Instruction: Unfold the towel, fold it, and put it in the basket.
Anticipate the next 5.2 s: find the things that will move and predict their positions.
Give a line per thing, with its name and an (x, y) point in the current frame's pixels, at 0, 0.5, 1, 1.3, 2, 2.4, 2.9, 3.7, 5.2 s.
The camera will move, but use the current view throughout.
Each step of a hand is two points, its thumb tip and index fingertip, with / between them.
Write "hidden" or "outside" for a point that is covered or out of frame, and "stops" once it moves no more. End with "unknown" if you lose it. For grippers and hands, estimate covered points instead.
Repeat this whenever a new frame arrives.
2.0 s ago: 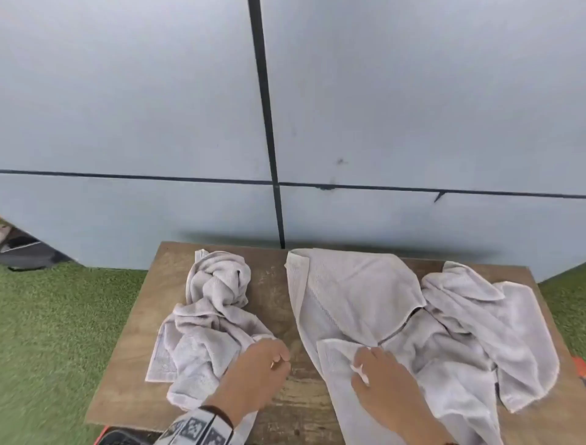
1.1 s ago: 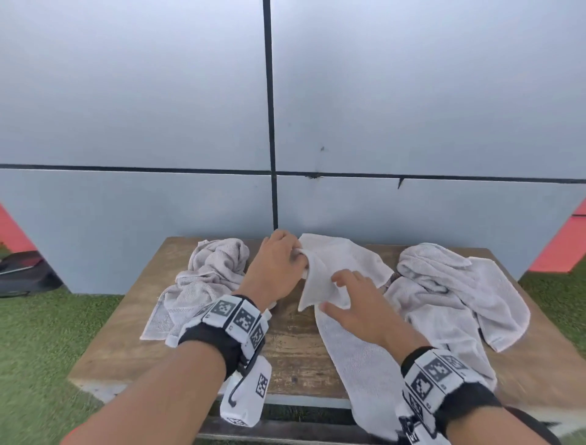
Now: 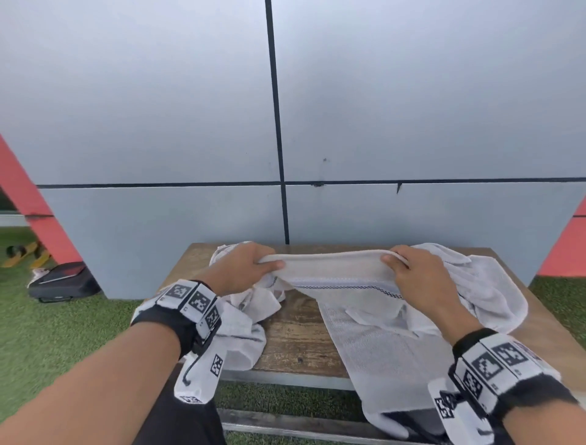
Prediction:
light grey towel with checkered stripe: (334, 275) (335, 264) (326, 270) (324, 304) (326, 322) (330, 281) (329, 220) (328, 201) (339, 312)
left hand: (283, 259)/(269, 269) (260, 219)/(252, 239) (262, 214)/(255, 232) (282, 282)/(272, 292) (308, 289)/(298, 297) (304, 256)/(293, 255) (323, 203)/(312, 211) (284, 162)/(286, 171) (271, 272)/(269, 281)
right hand: (386, 253)/(387, 268) (406, 249)/(400, 251) (392, 222)/(394, 234) (373, 279)/(385, 290) (348, 281)/(352, 291) (346, 230)/(355, 237) (357, 182)/(355, 185) (388, 166)/(384, 171) (416, 273)/(417, 286)

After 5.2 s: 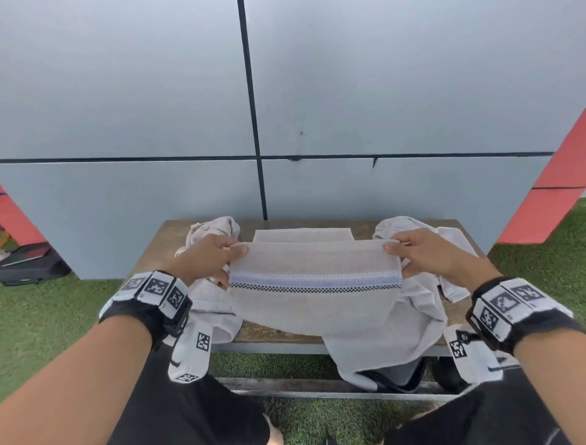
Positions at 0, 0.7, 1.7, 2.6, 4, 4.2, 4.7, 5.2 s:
light grey towel with checkered stripe: (314, 284) (309, 265) (307, 267) (308, 244) (309, 236) (309, 242) (312, 243) (313, 251)
left hand: (247, 249)/(245, 259) (260, 211)/(260, 214) (262, 230)/(260, 231) (236, 206)/(243, 204) (248, 237)/(256, 236) (251, 240)/(255, 239) (262, 221)/(268, 222) (266, 229)/(270, 231)
right hand: (386, 246)/(387, 258) (353, 215)/(355, 219) (351, 224)/(344, 225) (373, 196)/(370, 196) (371, 241)/(372, 239) (369, 243)/(370, 242) (360, 227)/(360, 228) (355, 233)/(355, 233)

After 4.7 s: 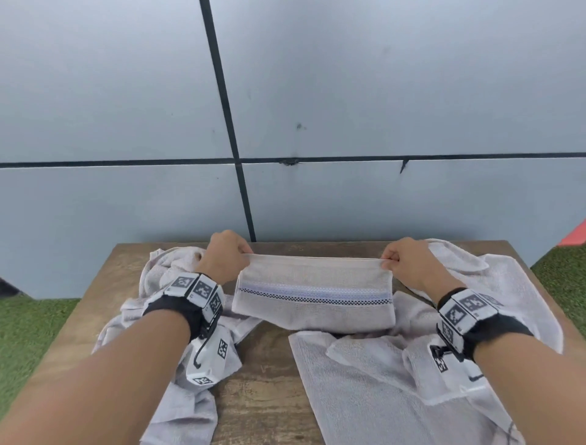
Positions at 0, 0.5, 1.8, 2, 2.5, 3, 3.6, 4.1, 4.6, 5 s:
light grey towel with checkered stripe: (316, 292) (316, 294) (313, 317) (318, 374) (318, 390) (320, 387) (318, 366) (317, 366) (322, 365) (323, 361)
left hand: (243, 258)/(253, 259) (251, 262)/(256, 265) (199, 304)/(208, 296) (223, 424)/(227, 406) (234, 423)/outside outside (309, 369)/(299, 332) (300, 376)/(288, 333) (287, 377)/(269, 335) (274, 358)/(262, 361)
right hand: (383, 265)/(383, 268) (373, 266)/(373, 266) (424, 288)/(423, 280) (430, 385)/(421, 375) (420, 373)/(439, 401) (424, 376)/(434, 384) (318, 364)/(315, 328) (320, 364)/(326, 324) (373, 338)/(399, 323) (373, 312)/(379, 309)

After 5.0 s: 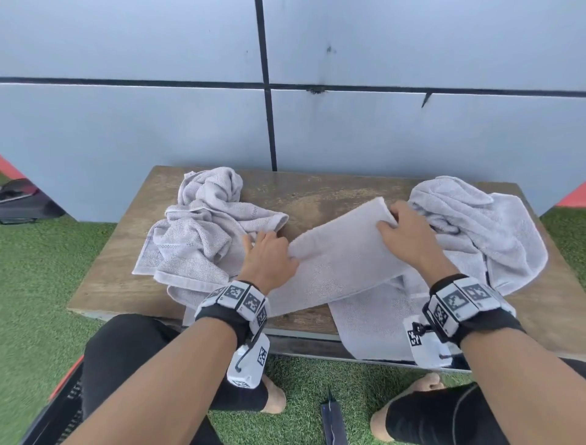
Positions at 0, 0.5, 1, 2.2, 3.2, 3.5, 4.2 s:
light grey towel with checkered stripe: (334, 260) (306, 268) (325, 244) (306, 275) (306, 273) (315, 257) (303, 292)
left hand: (293, 255)/(283, 258) (272, 280)/(272, 268) (299, 242)/(299, 231) (276, 246)/(270, 261) (298, 271)/(290, 262) (309, 238)/(309, 216) (298, 288)/(294, 256)
right hand: (381, 223)/(387, 222) (325, 254)/(317, 247) (322, 304)/(326, 270) (336, 264)/(341, 278) (313, 255)/(326, 221) (333, 230)/(327, 217) (305, 290)/(312, 259)

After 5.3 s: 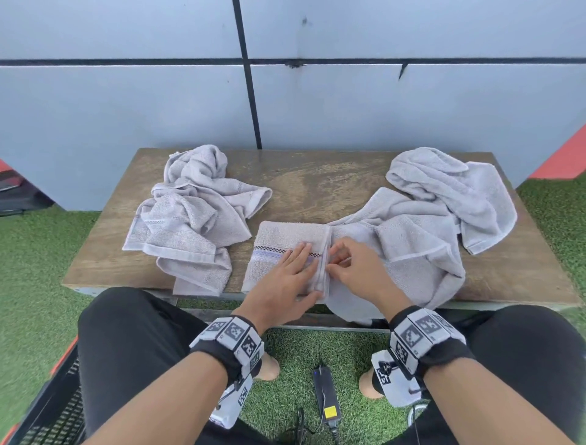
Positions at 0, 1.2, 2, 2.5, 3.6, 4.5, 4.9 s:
light grey towel with checkered stripe: (288, 257) (290, 262) (293, 263) (297, 259) (285, 256) (294, 265) (259, 252)
left hand: (321, 289)/(318, 257) (303, 289)/(309, 270) (325, 271)/(320, 279) (326, 296)/(334, 286) (283, 264)/(280, 234) (282, 250)/(260, 247) (270, 231)/(259, 218)
right hand: (327, 267)/(330, 256) (324, 278)/(323, 276) (326, 275)/(324, 278) (343, 258)/(335, 253) (290, 256)/(293, 228) (324, 261)/(336, 257) (297, 228)/(291, 237)

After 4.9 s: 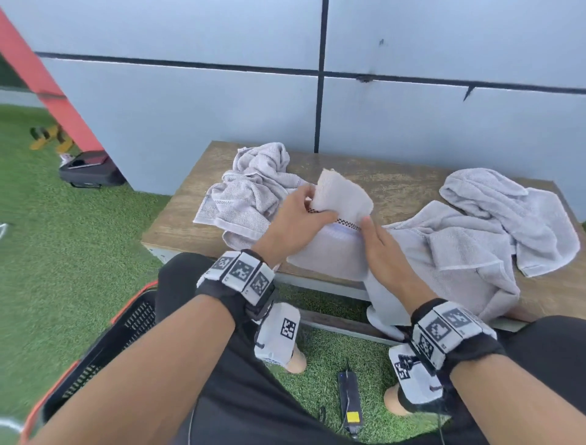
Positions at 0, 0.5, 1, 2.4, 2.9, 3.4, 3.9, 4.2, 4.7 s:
light grey towel with checkered stripe: (334, 225) outside (27, 407) (64, 417) hidden hidden hidden hidden hidden
light grey towel with checkered stripe: (249, 193) (249, 193) (249, 193) (249, 193) (249, 193) (273, 213) (300, 190) (312, 195) (337, 185)
left hand: (336, 214)/(326, 204) outside (80, 418)/(73, 412) (78, 237)/(87, 242) (229, 228)/(236, 230) (258, 195)/(262, 184) (282, 142)/(282, 154) (347, 126)/(347, 130) (338, 83)/(332, 91)
right hand: (359, 217)/(348, 227) (55, 254)/(63, 214) (106, 381)/(112, 365) (17, 180)/(22, 191) (258, 216)/(261, 225) (278, 203)/(280, 194) (363, 117)/(367, 105) (371, 144)/(366, 146) (420, 112)/(435, 138)

